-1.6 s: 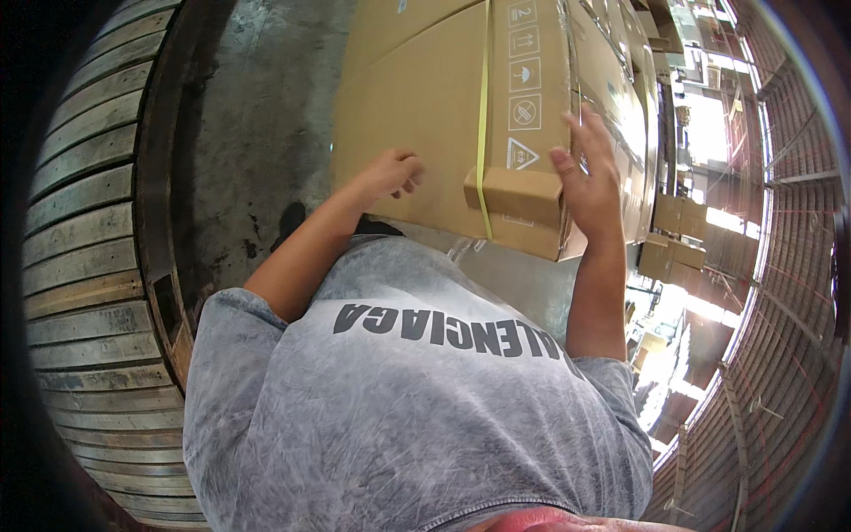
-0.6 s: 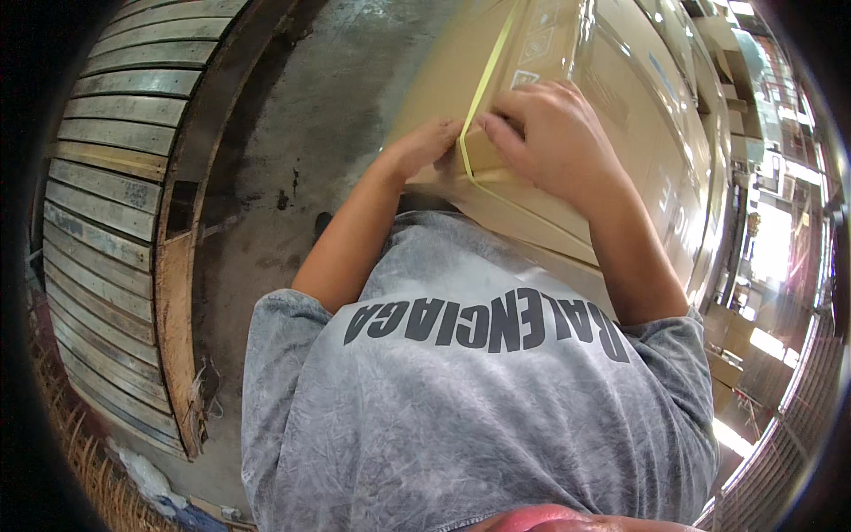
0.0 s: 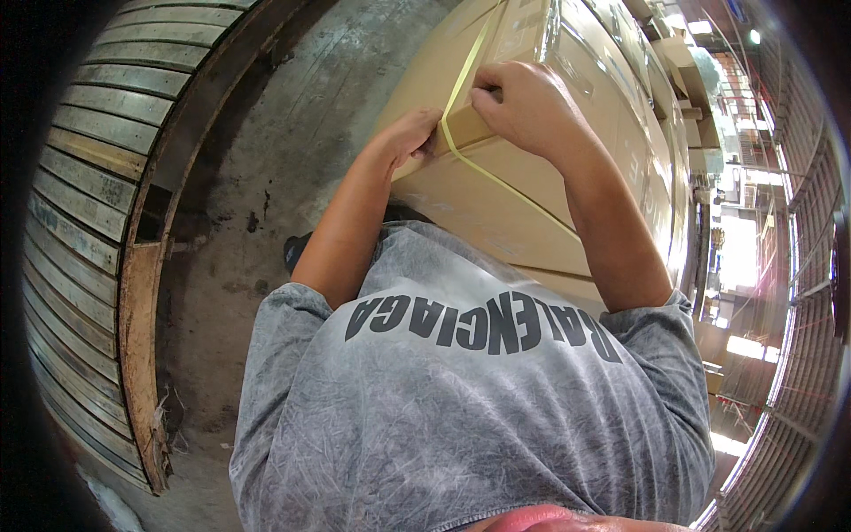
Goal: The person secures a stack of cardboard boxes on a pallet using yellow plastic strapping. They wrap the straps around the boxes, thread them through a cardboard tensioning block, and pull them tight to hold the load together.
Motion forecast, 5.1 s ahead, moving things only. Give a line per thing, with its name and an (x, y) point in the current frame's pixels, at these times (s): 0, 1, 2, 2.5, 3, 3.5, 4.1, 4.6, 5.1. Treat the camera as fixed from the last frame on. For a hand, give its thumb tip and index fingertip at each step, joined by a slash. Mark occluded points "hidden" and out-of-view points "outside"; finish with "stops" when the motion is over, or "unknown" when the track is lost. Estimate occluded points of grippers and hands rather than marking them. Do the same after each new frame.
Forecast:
yellow plastic strap: (444, 122) (451, 113) (454, 119) (455, 122) (458, 116) (458, 121) (470, 136) (470, 136) (494, 84)
folded cardboard corner protector: (465, 128) (475, 118) (490, 118) (493, 121) (498, 113) (496, 115) (503, 128) (514, 127) (513, 117)
left hand: (448, 111)/(454, 129) (448, 98)/(457, 115) (443, 108)/(447, 126) (438, 114)/(437, 126) (438, 72)/(466, 98) (440, 104)/(458, 103) (427, 177)/(414, 160) (365, 225)/(367, 223) (482, 73)/(470, 60)
right hand: (482, 91)/(487, 94) (495, 87)/(493, 83) (513, 111)/(514, 83) (522, 113)/(519, 87) (522, 111)/(517, 83) (518, 99)/(511, 74) (526, 117)/(512, 95) (526, 93)/(502, 68) (595, 69)/(578, 58)

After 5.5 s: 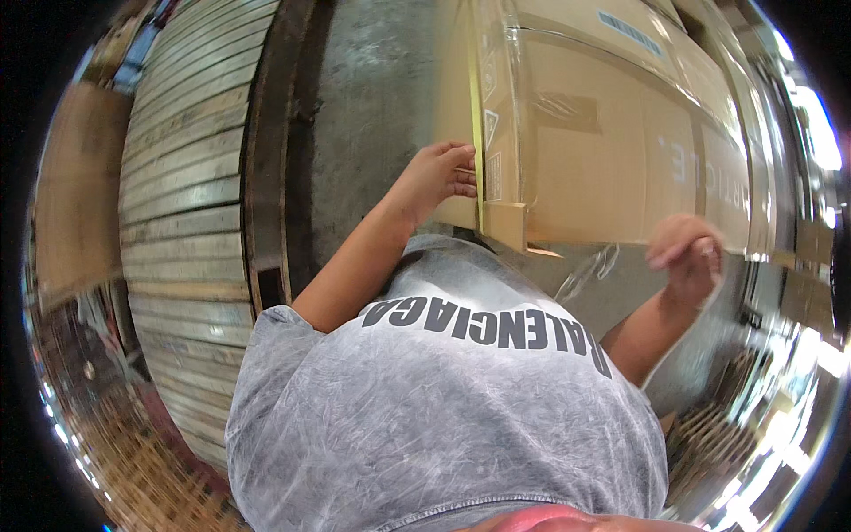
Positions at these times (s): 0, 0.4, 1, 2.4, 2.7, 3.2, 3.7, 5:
yellow plastic strap: (479, 173) (474, 185) (457, 122) (439, 138) (441, 138) (433, 141) outside outside
folded cardboard corner protector: (507, 225) (505, 219) (472, 217) (463, 213) (465, 210) (477, 214) (652, 63) (652, 63)
large taped cardboard box: (605, 133) (605, 133) (605, 133) (605, 133) (605, 133) (605, 133) (605, 133) (590, 67)
left hand: (470, 145)/(482, 152) (469, 141)/(483, 161) (463, 136)/(469, 144) (466, 161)/(455, 199) (468, 154)/(457, 197) (471, 151)/(462, 195) (492, 157)/(449, 194) outside
right hand: (703, 241)/(668, 247) (541, 245)/(530, 241) (529, 223)/(522, 224) (497, 218)/(482, 218) (501, 218)/(487, 216) (504, 225)/(495, 232) (658, 208)/(644, 207) (674, 50)/(678, 53)

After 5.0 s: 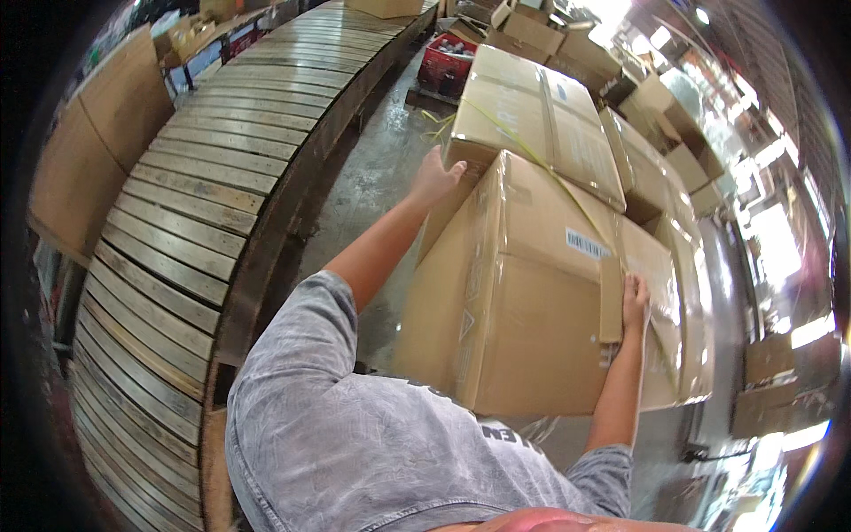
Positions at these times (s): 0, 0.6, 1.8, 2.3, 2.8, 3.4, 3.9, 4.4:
yellow plastic strap: (565, 189) (565, 189) (536, 277) (537, 312) (537, 292) (507, 266) (517, 291) (526, 311)
folded cardboard corner protector: (610, 299) (610, 299) (539, 318) (528, 357) (534, 349) (603, 293) stops
large taped cardboard box: (558, 293) (560, 280) (617, 312) stops
left hand: (462, 159)/(437, 141) (528, 169)/(479, 136) (537, 191)/(552, 164) (553, 304)/(547, 293) (556, 295)/(544, 291) (555, 268)/(537, 273) (555, 290)/(532, 292) (551, 290)/(534, 292)
right hand: (627, 272)/(630, 270) (627, 253)/(626, 265) (567, 307)/(562, 317) (561, 335)/(563, 341) (522, 389)/(556, 357) (566, 301)/(584, 292) (548, 328)/(554, 334) (555, 327)/(560, 336)

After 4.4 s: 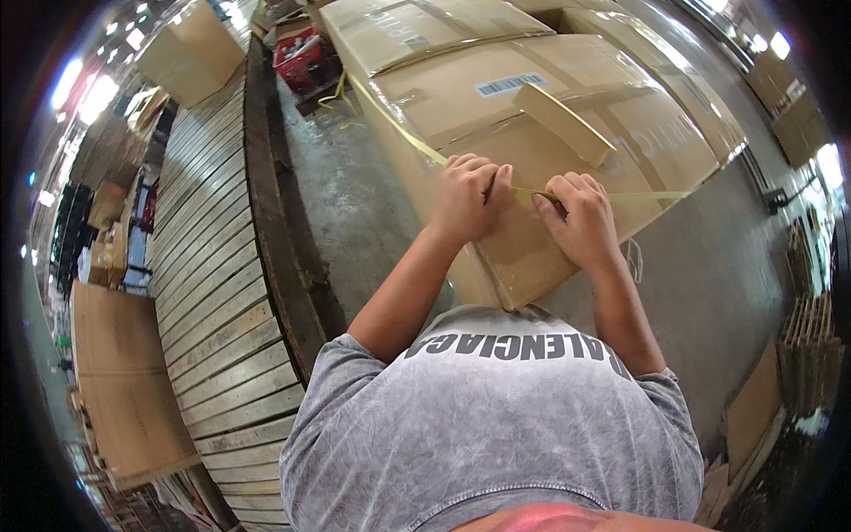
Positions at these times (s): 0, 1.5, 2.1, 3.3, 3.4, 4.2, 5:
yellow plastic strap: (523, 193) (494, 202) (605, 215) (636, 229) (634, 224) (662, 191) (683, 163)
left hand: (505, 169)/(494, 183) (516, 158)/(492, 169) (555, 134)/(536, 150) (545, 170)/(537, 185) (545, 180)/(536, 194) (520, 170)/(504, 175) (738, 144)/(725, 137)
right hand: (540, 197)/(554, 200) (693, 193)/(681, 196) (705, 168)/(695, 171) (718, 156)/(714, 152) (717, 156)/(713, 151) (736, 148)/(734, 145) (717, 161)/(711, 165)

